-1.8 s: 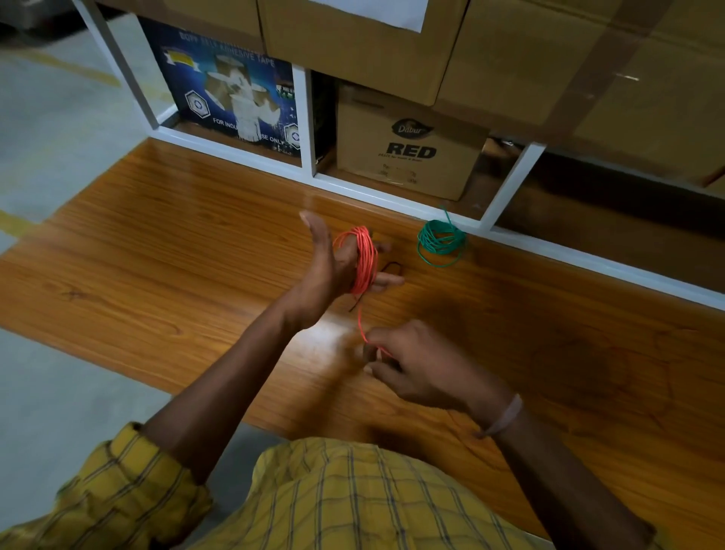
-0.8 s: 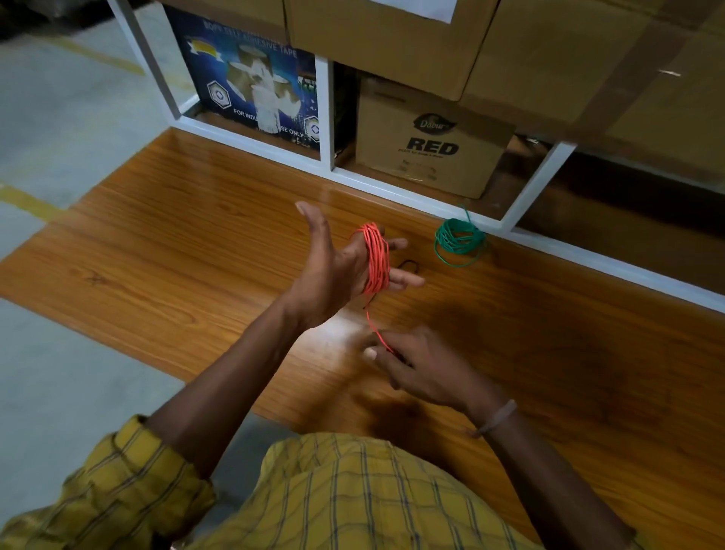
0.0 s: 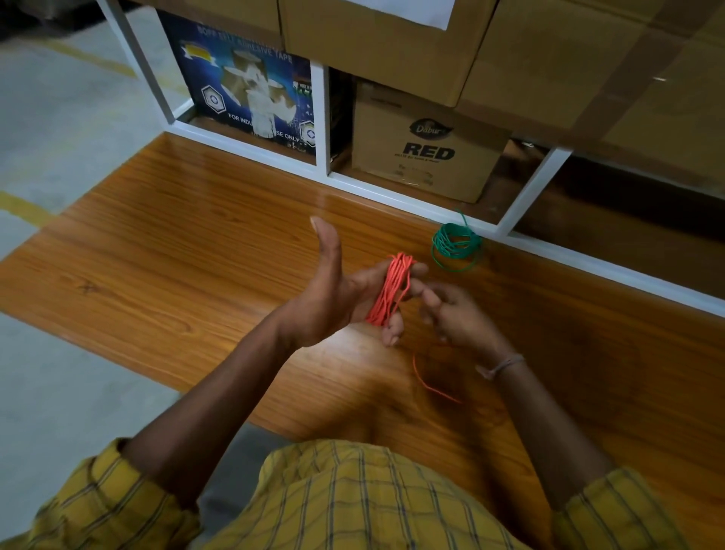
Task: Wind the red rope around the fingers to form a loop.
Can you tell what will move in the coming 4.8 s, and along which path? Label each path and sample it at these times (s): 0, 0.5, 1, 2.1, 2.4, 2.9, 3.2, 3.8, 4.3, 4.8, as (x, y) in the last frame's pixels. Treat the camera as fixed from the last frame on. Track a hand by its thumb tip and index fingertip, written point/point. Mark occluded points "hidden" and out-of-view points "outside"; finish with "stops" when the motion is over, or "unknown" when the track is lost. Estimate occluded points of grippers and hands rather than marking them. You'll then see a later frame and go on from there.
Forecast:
red rope: (392, 289) (379, 256) (391, 294) (398, 304) (392, 273) (389, 269) (411, 307) (404, 249) (421, 301) (418, 264)
left hand: (337, 222)/(429, 272) (354, 209)/(399, 256) (354, 217)/(428, 288) (367, 230)/(435, 299) (331, 203)/(429, 261) (382, 232)/(405, 283) (399, 253)/(439, 304) (343, 192)/(435, 224) (414, 244)/(450, 300) (359, 194)/(456, 248)
right hand: (416, 287)/(407, 301) (384, 362)/(374, 360) (434, 258)/(425, 272) (431, 260)/(434, 269) (406, 301)/(402, 321) (403, 335)/(406, 346) (453, 268)/(456, 272) (393, 344)/(383, 344) (462, 272)/(461, 280) (427, 294)/(412, 308)

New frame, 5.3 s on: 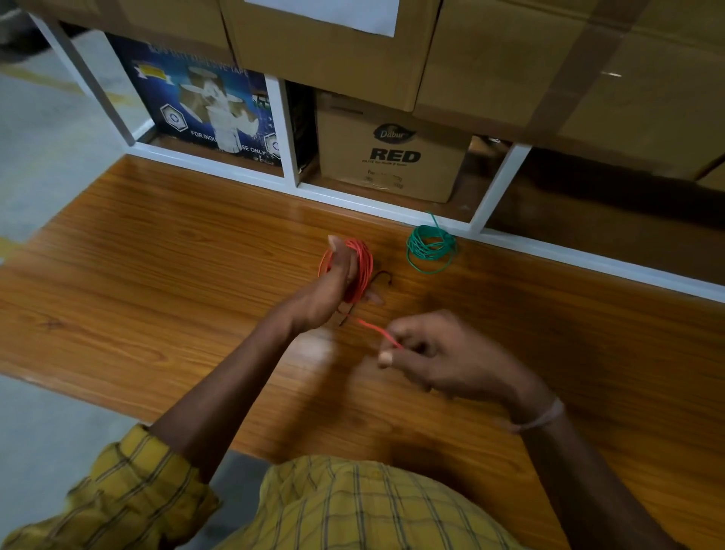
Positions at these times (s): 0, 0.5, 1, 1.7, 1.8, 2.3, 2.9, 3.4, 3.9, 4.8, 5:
red rope: (359, 270) (389, 309) (368, 251) (386, 299) (386, 281) (361, 250) (374, 315) (367, 259) (365, 255) (369, 256) (359, 268)
left hand: (352, 242)/(376, 282) (344, 248)/(423, 298) (315, 193)/(399, 229) (339, 240)/(423, 285) (319, 214)/(423, 263) (331, 209)/(382, 240) (339, 268)/(409, 309) (278, 221)/(397, 229) (279, 226)/(389, 231) (383, 266)/(403, 239) (371, 272)/(383, 245)
right hand: (384, 353)/(386, 363) (429, 258)/(424, 266) (369, 355)/(374, 368) (434, 242)/(433, 242) (425, 264)/(419, 265) (370, 342)/(386, 356) (442, 218)/(443, 223) (377, 321)/(362, 307) (391, 287)/(394, 287) (378, 283)/(409, 290) (392, 300)/(427, 306)

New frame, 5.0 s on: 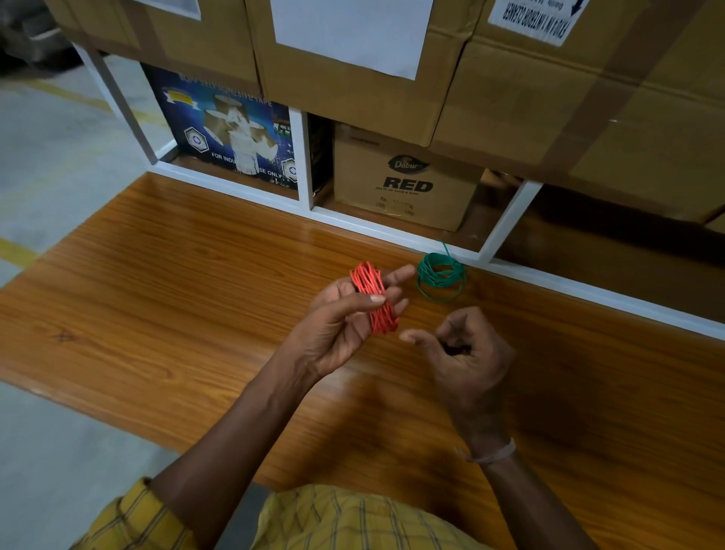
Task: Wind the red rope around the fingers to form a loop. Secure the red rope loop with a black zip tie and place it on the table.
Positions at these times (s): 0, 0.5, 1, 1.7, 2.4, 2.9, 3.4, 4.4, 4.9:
red rope: (374, 297) (370, 321) (369, 345) (370, 336) (309, 340) (312, 336) (326, 331) (332, 331) (336, 332)
black zip tie: (386, 301) (386, 301) (386, 301) (386, 301) (367, 316) (373, 305) (341, 333) (333, 294) (360, 314)
left hand: (386, 302)/(398, 276) (356, 329)/(367, 311) (348, 350)/(366, 327) (349, 330)/(367, 306) (299, 306)/(298, 315) (300, 301)/(301, 314) (314, 293)/(318, 310) (326, 290)/(330, 305) (333, 303)/(340, 303)
right hand: (407, 331)/(440, 338) (401, 320)/(396, 306) (399, 338)/(390, 315) (396, 335)/(396, 318) (360, 315)/(374, 333) (384, 319)/(384, 320) (362, 326)/(360, 328) (354, 327)/(354, 333) (371, 308)/(381, 289)

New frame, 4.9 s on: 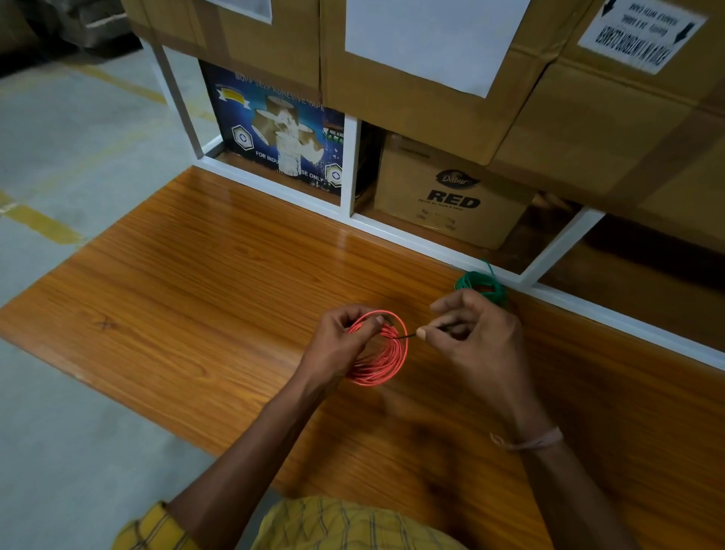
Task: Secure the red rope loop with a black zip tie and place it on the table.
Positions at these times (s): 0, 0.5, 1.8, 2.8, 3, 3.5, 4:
red rope: (377, 349) (382, 350) (392, 355) stops
black zip tie: (408, 336) (414, 328) (420, 326) (406, 349) (406, 350) (408, 354) (415, 353)
left hand: (376, 319)/(383, 320) (383, 318)/(387, 313) (392, 319)/(398, 316) (392, 313)/(396, 311) (394, 313)/(398, 311) (399, 317)/(402, 314) (403, 316)/(403, 315)
right hand: (422, 332)/(435, 313) (424, 318)/(440, 305) (435, 315)/(446, 305) (417, 335)/(416, 345) (420, 332)/(417, 344) (422, 333)/(419, 345) (425, 333)/(423, 345)

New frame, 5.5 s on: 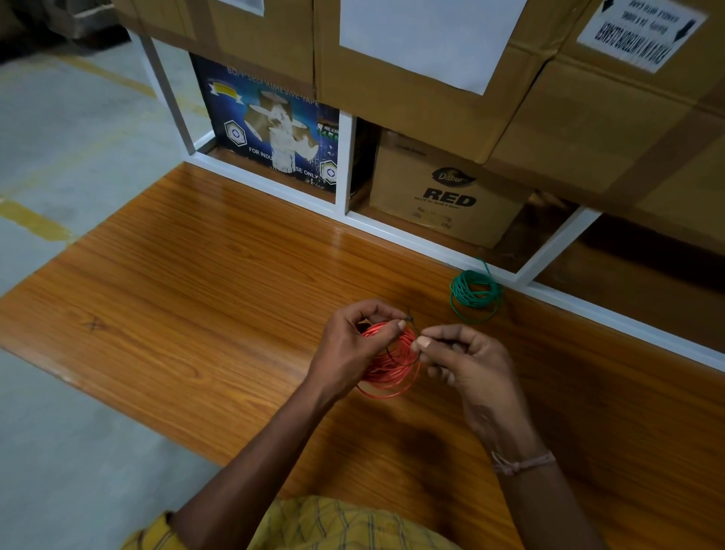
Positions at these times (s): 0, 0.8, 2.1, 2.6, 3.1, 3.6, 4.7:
red rope: (387, 358) (389, 376) (391, 392) (402, 333) (429, 275) (434, 277) (477, 319)
black zip tie: (404, 349) (411, 357) (416, 318) (402, 285) (411, 252) (426, 253) (469, 288)
green rope coil: (475, 291) (475, 291) (475, 291) (475, 291) (475, 291) (472, 289) (556, 353)
left hand: (400, 323)/(403, 320) (406, 333)/(408, 338) (400, 351)/(397, 358) (402, 298)/(399, 309) (414, 264)/(409, 275) (430, 302)/(431, 275) (477, 362)/(483, 315)
right hand: (419, 343)/(423, 335) (417, 327)/(421, 329) (415, 311)/(410, 315) (427, 299)/(417, 305) (443, 286)/(452, 281) (492, 281)/(485, 273) (527, 379)/(551, 343)

